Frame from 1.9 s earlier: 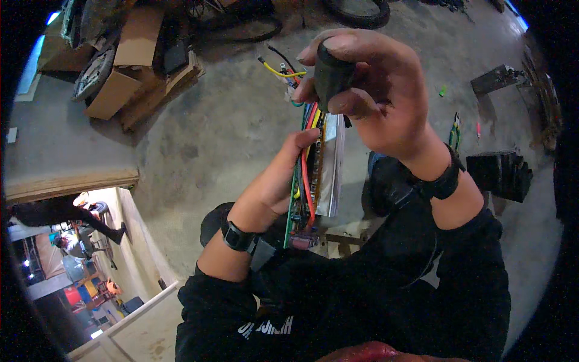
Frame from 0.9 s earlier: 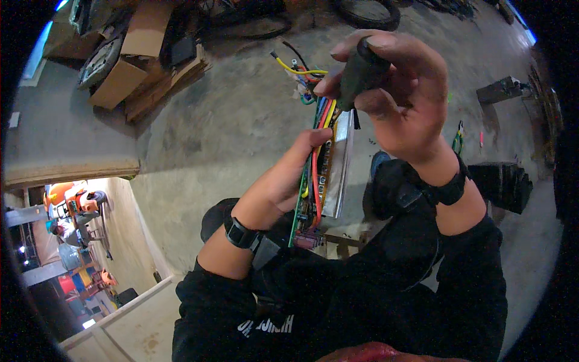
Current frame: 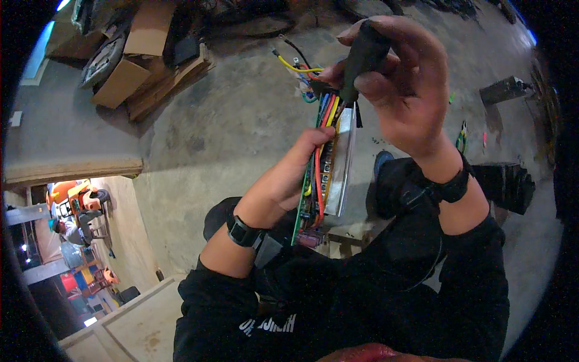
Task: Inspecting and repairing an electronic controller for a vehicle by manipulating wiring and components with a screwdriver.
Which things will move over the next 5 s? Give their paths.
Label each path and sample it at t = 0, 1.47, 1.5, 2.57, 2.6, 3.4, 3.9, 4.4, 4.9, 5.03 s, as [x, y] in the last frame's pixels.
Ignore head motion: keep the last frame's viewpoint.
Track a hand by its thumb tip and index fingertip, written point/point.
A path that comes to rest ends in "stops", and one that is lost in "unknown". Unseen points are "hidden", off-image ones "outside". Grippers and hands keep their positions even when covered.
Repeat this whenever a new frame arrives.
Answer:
controller circuit board with colored wires: [327, 165] [346, 162] [347, 162] [344, 161] [343, 161] [348, 167] [342, 162] [337, 174] [328, 172] [327, 169]
screwdriver with dark green handle: [356, 76] [378, 69] [377, 69] [375, 76] [374, 76] [368, 100] [373, 84] [354, 89] [344, 100] [351, 92]
left hand: [326, 126]/[345, 143] [350, 125]/[364, 146] [351, 125]/[364, 145] [344, 121]/[359, 144] [345, 121]/[360, 146] [352, 129]/[364, 153] [345, 126]/[360, 150] [346, 139]/[356, 162] [332, 134]/[348, 151] [330, 136]/[346, 152]
right hand: [362, 84]/[381, 16] [399, 50]/[395, 19] [396, 50]/[390, 19] [398, 59]/[388, 28] [399, 58]/[388, 27] [409, 96]/[395, 63] [404, 67]/[389, 38] [384, 77]/[360, 28] [400, 98]/[349, 31] [410, 103]/[352, 22]

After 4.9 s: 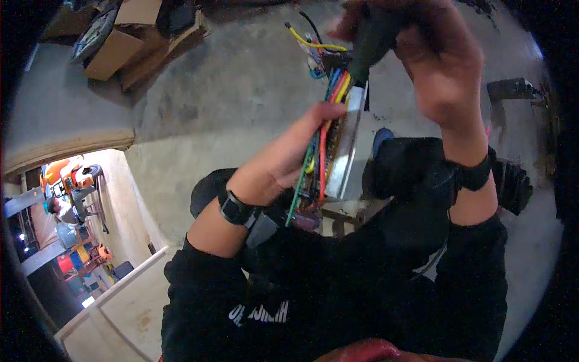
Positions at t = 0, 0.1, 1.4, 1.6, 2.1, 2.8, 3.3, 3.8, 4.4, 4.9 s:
controller circuit board with colored wires: [329, 145] [329, 142] [335, 142] [334, 136] [334, 134] [330, 133] stops
screwdriver with dark green handle: [365, 56] [376, 46] [365, 52] [362, 44] [362, 44] [359, 50] [359, 42] [367, 41] [366, 31] [372, 34]
left hand: [337, 103]/[353, 124] [334, 105]/[350, 125] [350, 103]/[356, 128] [346, 103]/[354, 128] [346, 97]/[356, 120] [338, 103]/[347, 123] [339, 98]/[348, 122] [337, 98]/[345, 122] stops
right hand: [444, 63]/outside [456, 72]/outside [414, 29]/outside [405, 26]/outside [409, 30]/outside [403, 36]/outside [398, 27]/outside [395, 16]/outside [387, 22]/outside [388, 12]/outside

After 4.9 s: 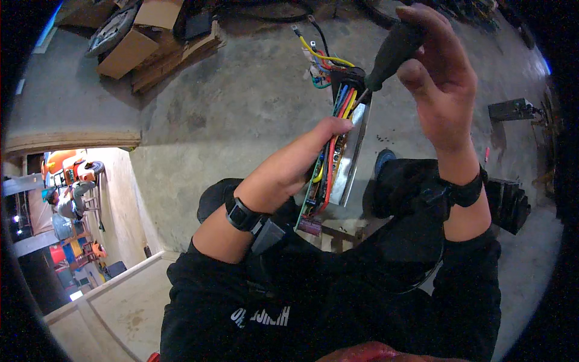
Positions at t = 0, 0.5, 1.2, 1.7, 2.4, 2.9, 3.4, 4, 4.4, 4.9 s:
controller circuit board with colored wires: [336, 152] [332, 150] [346, 147] [346, 144] [348, 145] [348, 145] [352, 144] [319, 135] [251, 128] [247, 132]
screwdriver with dark green handle: [384, 69] [394, 58] [369, 101] [368, 99] [381, 90] [374, 92] [380, 92] [391, 56] hidden hidden
left hand: [346, 122]/[353, 143] [344, 120]/[352, 143] [354, 117]/[359, 142] [355, 113]/[363, 136] [355, 111]/[365, 138] [357, 113]/[365, 135] [356, 112]/[365, 136] [315, 89]/[334, 112] [234, 88]/[258, 101] [233, 94]/[251, 108]
right hand: [398, 51]/[400, 4] [434, 35]/outside [359, 114]/[358, 90] [362, 110]/[362, 92] [370, 105]/[368, 83] [364, 107]/[367, 81] [368, 104]/[373, 81] [366, 49]/[375, 51] [368, 151]/[369, 147] [368, 144]/[370, 144]

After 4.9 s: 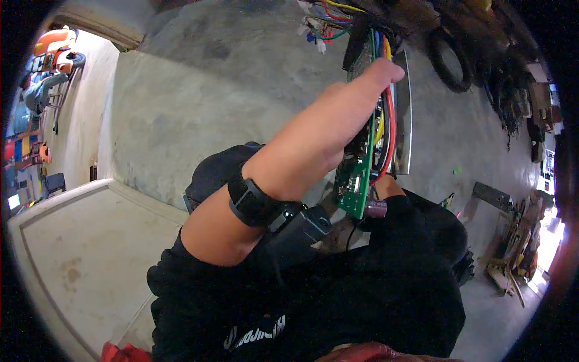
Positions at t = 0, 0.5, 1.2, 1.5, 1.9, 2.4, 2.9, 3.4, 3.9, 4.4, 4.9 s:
controller circuit board with colored wires: [376, 118] [381, 123] [411, 134] [412, 139] [416, 131] [415, 148] [427, 169] [429, 164] [429, 168] [415, 172] [426, 185]
screwdriver with dark green handle: hidden hidden hidden [473, 98] [466, 128] [453, 128] [457, 140] [470, 139] [467, 140] [516, 157] [508, 153]
left hand: [397, 71]/[395, 97] [399, 74]/[404, 115] [432, 86]/[433, 132] [442, 102]/[437, 137] [436, 125]/[401, 105] [428, 148]/[395, 118] [442, 160]/[429, 152] [448, 151]/[437, 153] [441, 164]/[434, 163] [436, 148]/[431, 169] [448, 163]/[434, 180]
right hand: [368, 155]/[369, 156] [369, 152]/[371, 153] [411, 110]/[410, 113] [470, 81]/[466, 85] [455, 116]/[457, 113] [446, 131]/[446, 135] [449, 141]/[447, 151] [461, 135]/[452, 146] [458, 136]/[459, 128] [517, 152]/[537, 145] [516, 145]/[543, 134]

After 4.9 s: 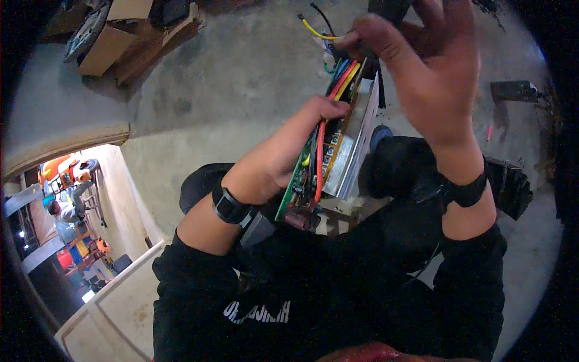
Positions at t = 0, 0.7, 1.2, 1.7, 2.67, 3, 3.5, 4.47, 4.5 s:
controller circuit board with colored wires: [332, 143] [331, 141] [341, 144] [346, 141] [349, 139] [346, 144] [355, 142] [335, 144] [335, 144]
screwdriver with dark green handle: [377, 23] [369, 23] [375, 33] [365, 51] [377, 66] [375, 64] [386, 66] [367, 53] [367, 50]
left hand: [340, 102]/[355, 128] [341, 103]/[357, 125] [361, 117]/[369, 137] [361, 113]/[369, 139] [360, 109]/[370, 130] [365, 105]/[374, 130] [370, 105]/[376, 129] [349, 109]/[361, 131] [347, 107]/[359, 130]

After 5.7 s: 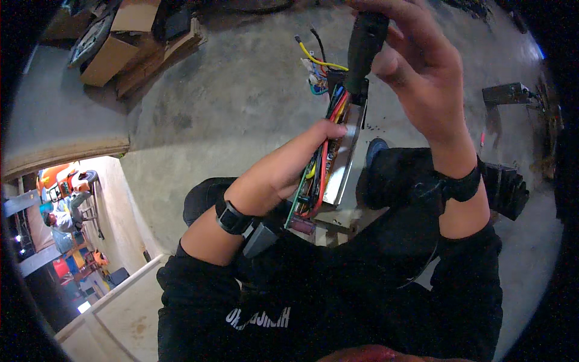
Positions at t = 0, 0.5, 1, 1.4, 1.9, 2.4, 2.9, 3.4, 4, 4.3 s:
controller circuit board with colored wires: [329, 156] [330, 156] [329, 156] [328, 157] [327, 155] [326, 149] [323, 141] [330, 144] [328, 138] [315, 127]
screwdriver with dark green handle: [360, 63] [358, 60] [355, 62] [352, 61] [355, 58] [418, 51] [343, 94] [353, 93] [359, 83] [390, 71]
left hand: [341, 124]/[349, 145] [342, 129]/[352, 146] [341, 128]/[349, 146] [341, 128]/[350, 147] [339, 129]/[348, 147] [338, 125]/[344, 147] [341, 111]/[345, 129] [343, 109]/[349, 139] [335, 99]/[350, 121] [318, 85]/[330, 101]
right hand: [361, 35]/outside [365, 43]/outside [356, 38]/outside [361, 52]/outside [351, 50]/outside [431, 8]/outside [344, 103]/[348, 83] [349, 103]/[346, 85] [349, 89]/[356, 74] [365, 52]/[374, 59]

